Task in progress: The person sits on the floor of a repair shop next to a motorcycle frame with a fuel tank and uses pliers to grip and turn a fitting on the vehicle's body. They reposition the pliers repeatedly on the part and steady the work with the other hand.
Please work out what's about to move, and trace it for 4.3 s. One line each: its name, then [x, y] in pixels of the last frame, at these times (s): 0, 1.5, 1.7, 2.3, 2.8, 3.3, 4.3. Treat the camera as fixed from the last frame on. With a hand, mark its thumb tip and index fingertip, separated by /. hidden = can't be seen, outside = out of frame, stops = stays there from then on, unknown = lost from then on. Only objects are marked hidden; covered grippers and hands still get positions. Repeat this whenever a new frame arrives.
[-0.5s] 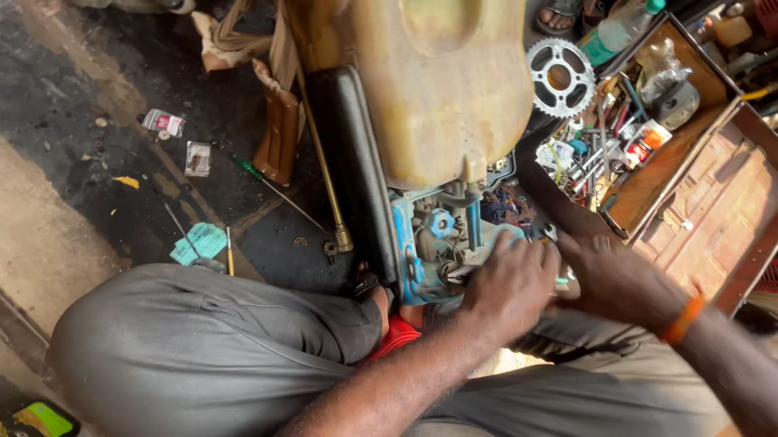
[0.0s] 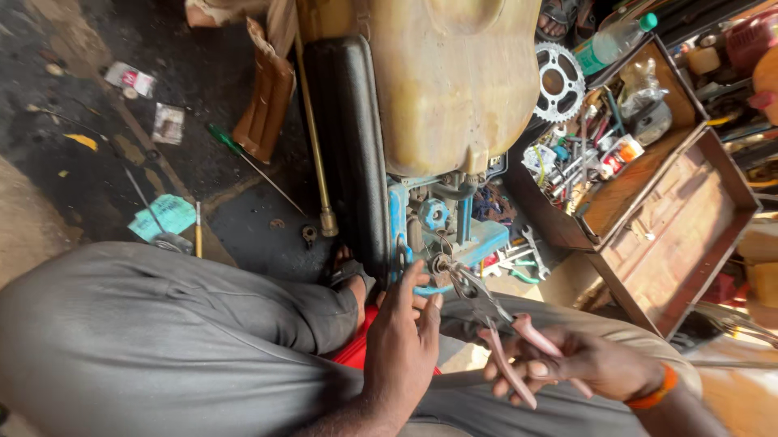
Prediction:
pliers with pink handles: [504, 330] [543, 295] [551, 316] [549, 312] [547, 306] [549, 323] [542, 318]
left hand: [444, 305]/[425, 270] [456, 288]/[452, 275] [455, 288]/[447, 270] [455, 292]/[445, 271] stops
right hand: [532, 367]/[500, 361] [594, 336]/[559, 287] [583, 351]/[591, 359] [577, 356]/[553, 316] [573, 355]/[555, 316] [574, 370]/[562, 348] [568, 362]/[545, 312]

